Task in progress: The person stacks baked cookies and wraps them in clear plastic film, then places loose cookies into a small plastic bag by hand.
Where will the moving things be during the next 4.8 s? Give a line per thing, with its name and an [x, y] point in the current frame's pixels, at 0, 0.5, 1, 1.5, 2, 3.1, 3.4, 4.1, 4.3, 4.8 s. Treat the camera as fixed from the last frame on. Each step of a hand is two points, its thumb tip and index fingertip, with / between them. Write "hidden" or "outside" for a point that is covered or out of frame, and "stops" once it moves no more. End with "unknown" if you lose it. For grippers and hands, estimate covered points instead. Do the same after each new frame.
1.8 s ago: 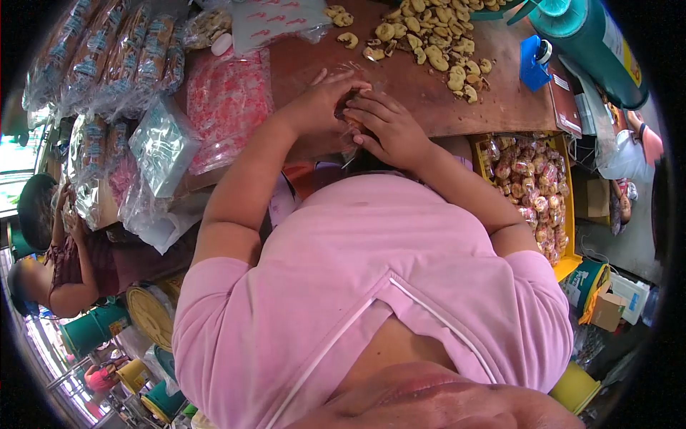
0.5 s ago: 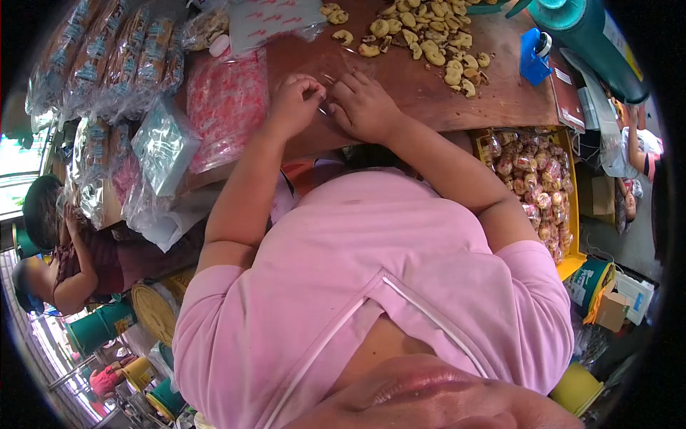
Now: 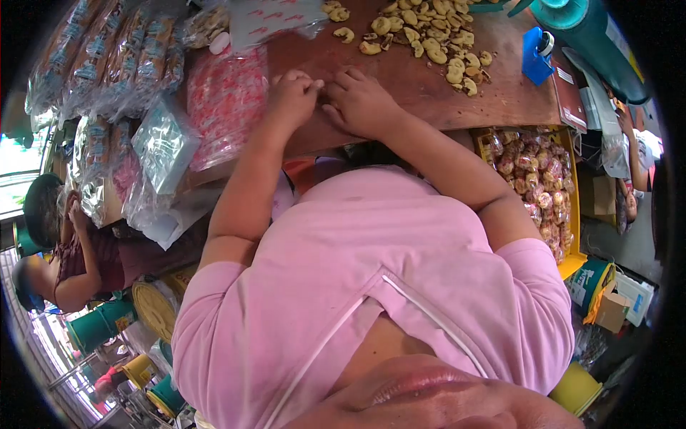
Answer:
cookie stack wrapped in clear red-printed film: [326, 97] [327, 100] [329, 102] [325, 97] [327, 98] [350, 110] stops
left hand: [318, 89]/[313, 86] [315, 113]/[315, 101] [322, 99]/[327, 85] [318, 93]/[319, 87] [310, 69]/[299, 64] [360, 114]/[349, 92] [365, 115]/[352, 96] [369, 126]/[359, 95] stops
right hand: [332, 108]/[332, 94] [330, 105]/[334, 95] [334, 108]/[332, 93] [333, 113]/[327, 97] [332, 109]/[328, 94] [363, 140]/[353, 83] [384, 145]/[382, 126] [377, 126]/[374, 119] [374, 118]/[371, 109] [389, 125]/[386, 120]

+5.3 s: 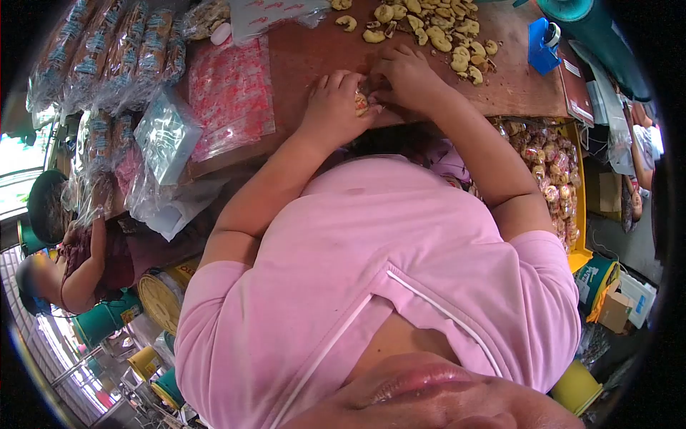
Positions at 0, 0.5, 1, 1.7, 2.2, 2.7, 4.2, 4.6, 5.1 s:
cookie stack wrapped in clear red-printed film: [360, 102] [359, 102] [363, 104] [369, 104] [367, 102] [362, 100] [365, 103] [382, 103] [409, 102]
left hand: [375, 108]/[361, 80] [374, 108]/[357, 78] [374, 110]/[360, 82] [374, 111]/[369, 77] [376, 110]/[377, 63] [373, 114]/[377, 63] [358, 126]/[376, 89] [382, 124]/[404, 85] [421, 121]/[432, 90]
right hand: [384, 85]/[380, 72] [378, 86]/[372, 76] [386, 103]/[377, 89] [385, 99]/[384, 93] [383, 100]/[372, 80] [381, 100]/[367, 85] [385, 98]/[380, 88] [438, 86]/[437, 72] [566, 65]/[565, 64]

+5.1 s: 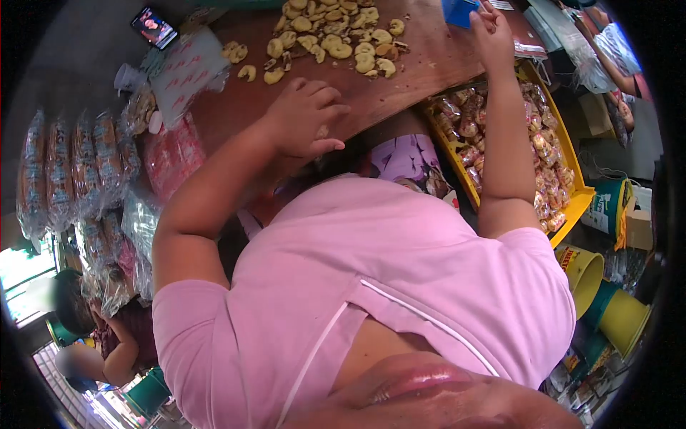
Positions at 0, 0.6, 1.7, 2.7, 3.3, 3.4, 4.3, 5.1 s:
cookie stack wrapped in clear red-printed film: [320, 131] [326, 126] [316, 117] [342, 105] [327, 113] [329, 115] [302, 132] [297, 153]
left hand: [338, 145]/[340, 108] [342, 139]/[326, 117] [264, 76]/[321, 106] [354, 129]/[344, 86] [332, 129]/[332, 96] [334, 129]/[328, 96] [321, 146]/[305, 118] [296, 155]/[303, 134]
right hand: [479, 6]/[481, 5] [465, 16]/[474, 17] [334, 103]/[336, 101] [378, 86]/[366, 70] outside/[472, 1] outside [469, 6]/[472, 13] [317, 167]/[309, 141]

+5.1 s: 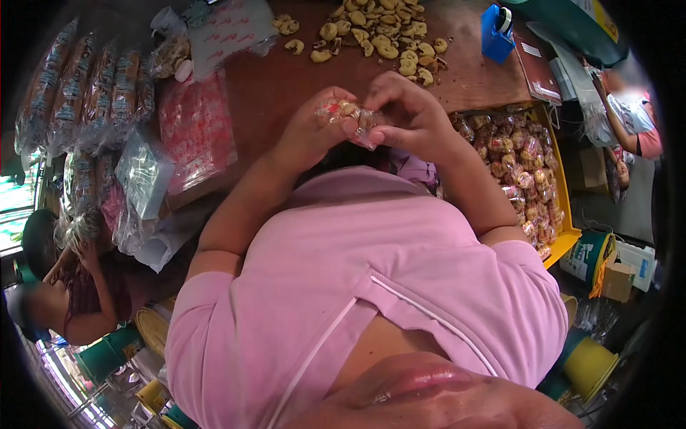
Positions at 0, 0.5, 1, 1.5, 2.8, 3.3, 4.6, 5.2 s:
cookie stack wrapped in clear red-printed film: [352, 119] [415, 140] hidden hidden hidden hidden hidden hidden
round golden cookie: hidden hidden hidden [307, 51] [331, 81] stops
bunch of golden cookie pieces: [285, 25] [285, 25] [285, 25] [285, 25] [326, 71] [315, 66] hidden hidden
left hand: [354, 118]/[357, 106] [380, 161]/[377, 120] [303, 74]/[296, 63] [250, 40]/[246, 35] [317, 63]/[322, 66] [304, 52]/[313, 52] [275, 44]/[277, 35] [164, 55]/[163, 57]
right hand: [370, 135]/[369, 110] [414, 150]/[414, 124] [474, 93]/[477, 82] [309, 37]/[304, 30] [325, 83]/[322, 61] [325, 85]/[319, 64] [332, 52]/[328, 41] [324, 61]/[316, 51]

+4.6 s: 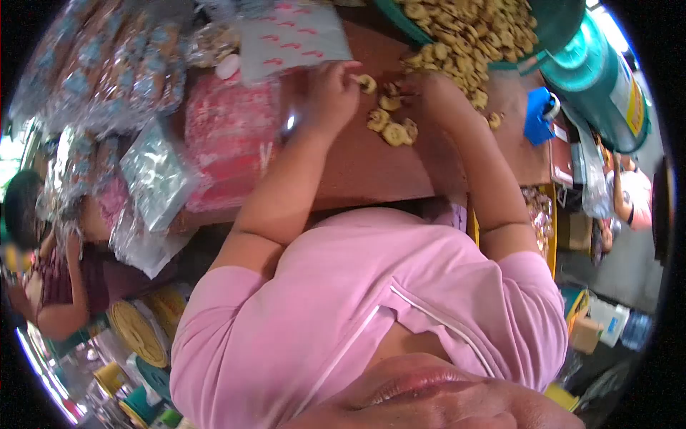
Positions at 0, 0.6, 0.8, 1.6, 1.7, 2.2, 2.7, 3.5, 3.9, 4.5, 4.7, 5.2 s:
small clear plastic bag of broken cookies: [212, 45] [212, 45] [217, 45] [399, 192] [409, 201] [412, 188] [408, 177] [405, 181] [403, 181] [416, 183] [418, 184] [475, 195]
left hand: [351, 76]/[356, 66] [205, 37]/[201, 40] [201, 39]/[197, 41] [319, 159]/[332, 116] [326, 174]/[338, 127] [346, 187]/[355, 134] [346, 178]/[354, 126] [352, 177]/[359, 127] [350, 181]/[361, 132] [357, 177]/[366, 128] [349, 179]/[360, 130] [423, 186]/[436, 141]
right hand: [407, 106]/[404, 91] [396, 113]/[390, 99] [413, 117]/[410, 104] [359, 189]/[348, 180] [373, 181]/[365, 170] [414, 82]/[412, 66] [420, 85]/[419, 71] [400, 76]/[396, 57] [408, 87]/[408, 67] [384, 87]/[384, 77] [418, 104]/[414, 92] [433, 118]/[430, 94]

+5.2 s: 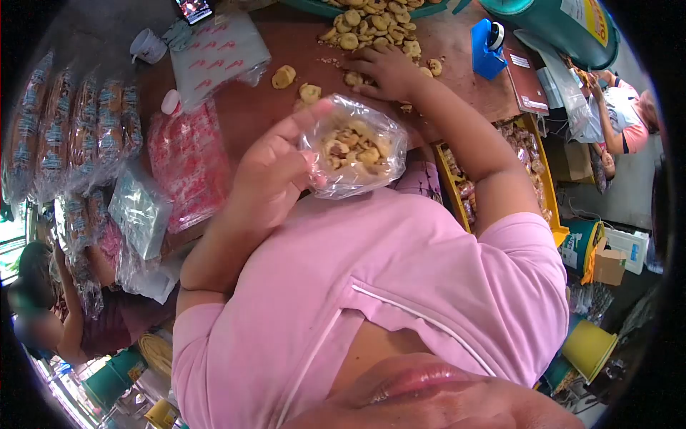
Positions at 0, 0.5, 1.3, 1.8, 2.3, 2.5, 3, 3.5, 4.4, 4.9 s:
small clear plastic bag of broken cookies: [353, 148] [353, 153] [347, 135] [351, 135] [353, 128] [352, 128] [351, 129] [348, 131] [345, 135] [348, 137]
broken cookie piece: hidden hidden hidden [416, 65] [375, 57] [350, 120] hidden hidden hidden hidden
left hand: [309, 156]/[325, 108] [311, 158]/[327, 117] [299, 135]/[309, 97] [304, 134]/[317, 97] [309, 123]/[318, 89] [308, 124]/[317, 88] [305, 126]/[313, 89] [302, 128]/[312, 92] [295, 132]/[303, 94] [297, 132]/[304, 93]
right hand: [361, 85]/[351, 63] [347, 66]/[348, 57] [382, 56]/[382, 35] [416, 72]/[417, 57] [387, 59]/[383, 41] [381, 61]/[378, 47] [372, 50]/[371, 34] [379, 62]/[381, 51] [368, 64]/[376, 56] [380, 65]/[385, 55]

